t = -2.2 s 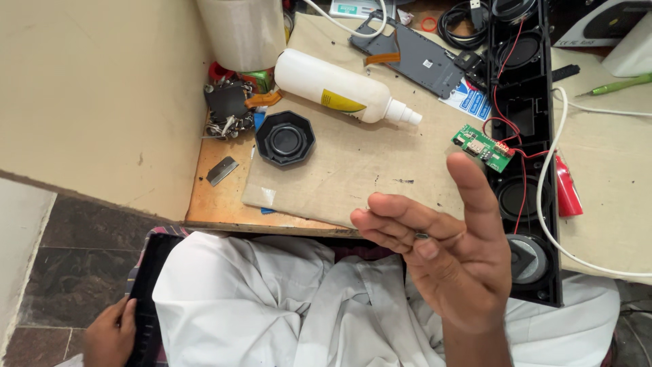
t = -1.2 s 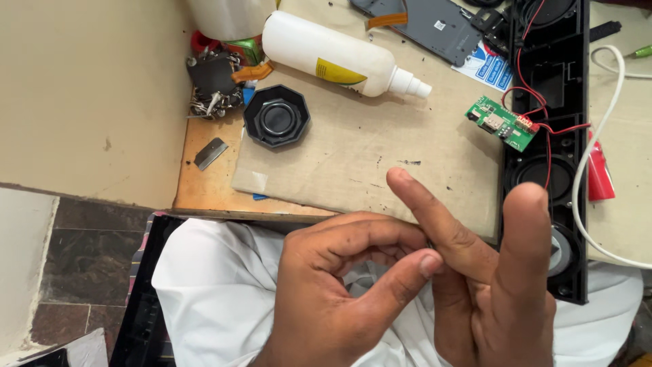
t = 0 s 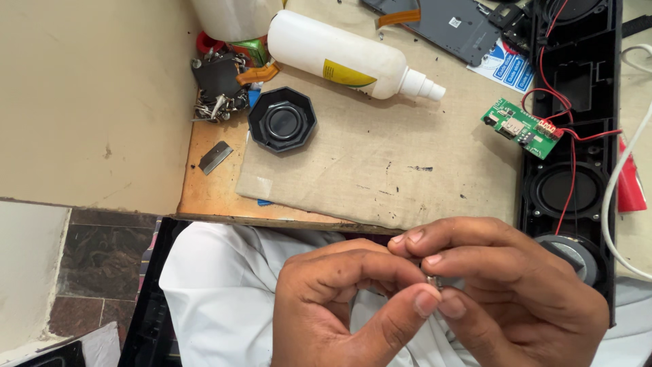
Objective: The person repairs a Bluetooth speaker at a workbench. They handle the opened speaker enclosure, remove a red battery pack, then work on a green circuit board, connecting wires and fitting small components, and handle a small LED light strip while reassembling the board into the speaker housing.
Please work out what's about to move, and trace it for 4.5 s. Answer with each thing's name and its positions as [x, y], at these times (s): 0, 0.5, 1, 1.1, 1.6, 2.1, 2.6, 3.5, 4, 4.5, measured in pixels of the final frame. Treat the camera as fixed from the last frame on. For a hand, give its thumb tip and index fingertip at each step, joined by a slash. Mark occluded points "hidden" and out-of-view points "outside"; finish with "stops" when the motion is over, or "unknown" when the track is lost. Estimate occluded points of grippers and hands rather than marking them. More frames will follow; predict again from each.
small metal USB connector: [433, 280] [437, 287] [437, 288] [437, 288] [433, 292] [439, 293] [437, 296] [429, 294] [425, 295] [429, 304]
left hand: [427, 297]/[422, 285] [430, 304]/[425, 295] [429, 305]/[424, 292] [428, 303]/[423, 289] [421, 289]/[422, 291] [428, 286]/[420, 293] [427, 284]/[421, 294] [418, 279]/[421, 300] [414, 277]/[416, 300] [419, 288]/[415, 301]
right hand: [436, 282]/[433, 256] [443, 284]/[436, 262] [443, 286]/[436, 266] [444, 286]/[436, 265] [442, 286]/[441, 276] [449, 286]/[440, 276] [444, 287]/[439, 285] [435, 293]/[442, 281] [432, 303]/[438, 283] [430, 313]/[441, 292]

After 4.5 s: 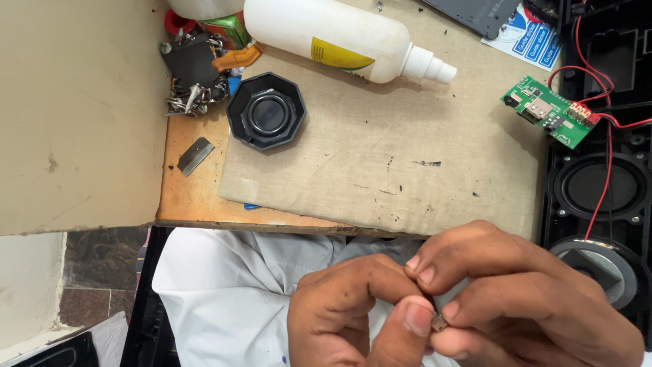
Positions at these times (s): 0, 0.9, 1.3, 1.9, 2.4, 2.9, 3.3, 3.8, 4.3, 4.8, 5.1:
small metal USB connector: [438, 321] [449, 338] [454, 350] [453, 349] [450, 348] [449, 347] [447, 347] [448, 347] [448, 348] [448, 345] [400, 308]
left hand: [426, 304]/[421, 316] [436, 335]/[422, 337] [437, 342]/[424, 347] [431, 346]/[420, 347] [431, 346]/[420, 346] [432, 349]/[416, 344] [433, 349]/[417, 344] [431, 352]/[417, 341] [411, 355]/[414, 343] [402, 354]/[415, 345] [399, 308]/[388, 309]
right hand: [440, 333]/[452, 307] [445, 349]/[458, 319] [458, 359]/[467, 341] [454, 352]/[469, 339] [455, 352]/[464, 338] [457, 351]/[464, 339] [456, 353]/[463, 339] [462, 353]/[470, 343] [461, 351]/[471, 343] [460, 350]/[471, 344] [476, 333]/[480, 285]

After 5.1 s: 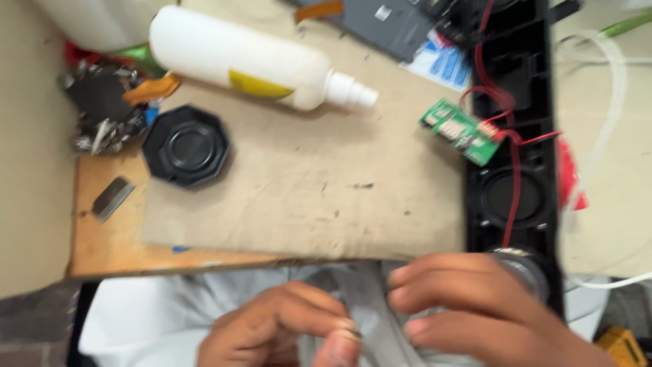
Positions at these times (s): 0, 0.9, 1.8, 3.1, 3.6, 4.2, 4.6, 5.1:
green circuit board: [461, 131] [452, 158] [438, 226] [456, 114] [514, 77] [503, 78] stops
white cable: [605, 143] [605, 143] [605, 143] hidden [581, 30] stops
left hand: [354, 332]/[342, 335] [423, 219]/[423, 202] [420, 267]/[433, 243] [441, 148]/[417, 88] [472, 139]/[464, 69] [463, 164]/[462, 116] [465, 156]/[459, 115] [470, 148]/[463, 114]
right hand: [422, 351]/[420, 303] [482, 220]/[487, 196] [483, 289]/[482, 264] unknown

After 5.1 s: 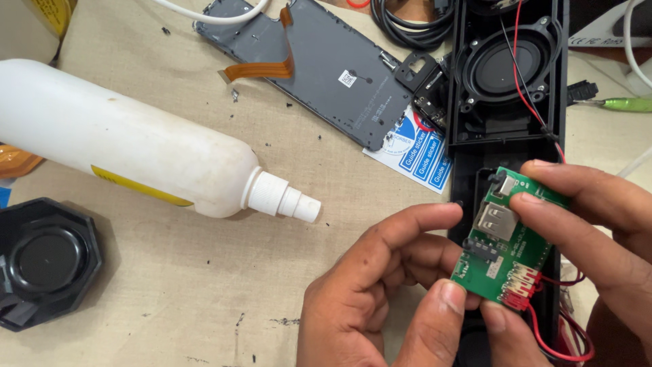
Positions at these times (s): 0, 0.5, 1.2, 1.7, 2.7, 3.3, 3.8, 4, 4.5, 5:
green circuit board: [508, 238] [511, 240] [511, 243] [509, 245] [509, 246] [511, 246] [509, 249] [510, 250] stops
left hand: [455, 281]/[454, 214] [452, 280]/[449, 218] [451, 283]/[447, 220] [442, 299]/[446, 222] [442, 303]/[452, 220] [448, 301]/[455, 221] [441, 298]/[462, 227] stops
right hand: [476, 291]/[520, 206] [484, 295]/[523, 205] [488, 303]/[523, 212] [490, 305]/[515, 215] [487, 302]/[517, 213] [484, 301]/[511, 211] [492, 305]/[519, 222] [492, 305]/[513, 219] [494, 303]/[513, 218] [493, 300]/[510, 226]

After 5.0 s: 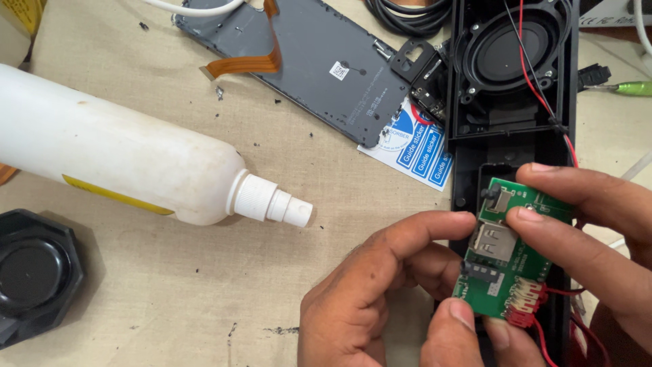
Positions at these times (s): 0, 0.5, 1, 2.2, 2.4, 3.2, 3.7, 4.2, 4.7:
green circuit board: [511, 252] [511, 249] [510, 229] [485, 241] [483, 243] [484, 242] [486, 244] [492, 246] [497, 256]
left hand: [444, 303]/[457, 224] [432, 300]/[437, 217] [342, 327]/[329, 288] [421, 272]/[416, 278] [416, 269]/[409, 284] [419, 265]/[418, 279] [415, 265]/[415, 278] [435, 273]/[429, 275] [440, 283]/[434, 286]
right hand: [496, 298]/[514, 221] [489, 299]/[523, 217] [478, 270]/[521, 203] [464, 304]/[483, 212] [466, 303]/[487, 210] [464, 301]/[485, 213] [465, 299]/[485, 213] [464, 302]/[483, 213] [466, 308]/[496, 223]

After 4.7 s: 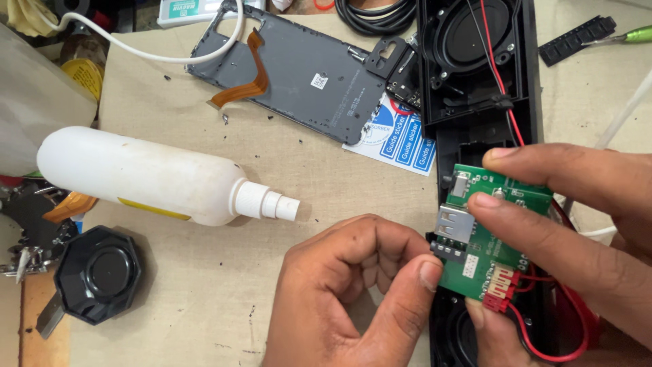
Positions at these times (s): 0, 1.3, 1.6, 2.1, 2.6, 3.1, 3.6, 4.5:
green circuit board: [489, 236] [486, 248] [489, 248] [489, 249] [487, 244] [483, 241] [480, 241] [471, 245]
left hand: [434, 268]/[431, 272] [432, 284]/[435, 286] [435, 283]/[438, 285] [441, 289]/[439, 289] [438, 285]/[440, 286] [426, 270]/[438, 283] [417, 270]/[436, 282] [424, 281]/[429, 281]
right hand: [468, 293]/[475, 203] [464, 299]/[499, 192] [471, 302]/[514, 193] [470, 313]/[514, 209] [468, 304]/[503, 204] [472, 293]/[505, 199] [476, 302]/[496, 206] [457, 297]/[497, 209]

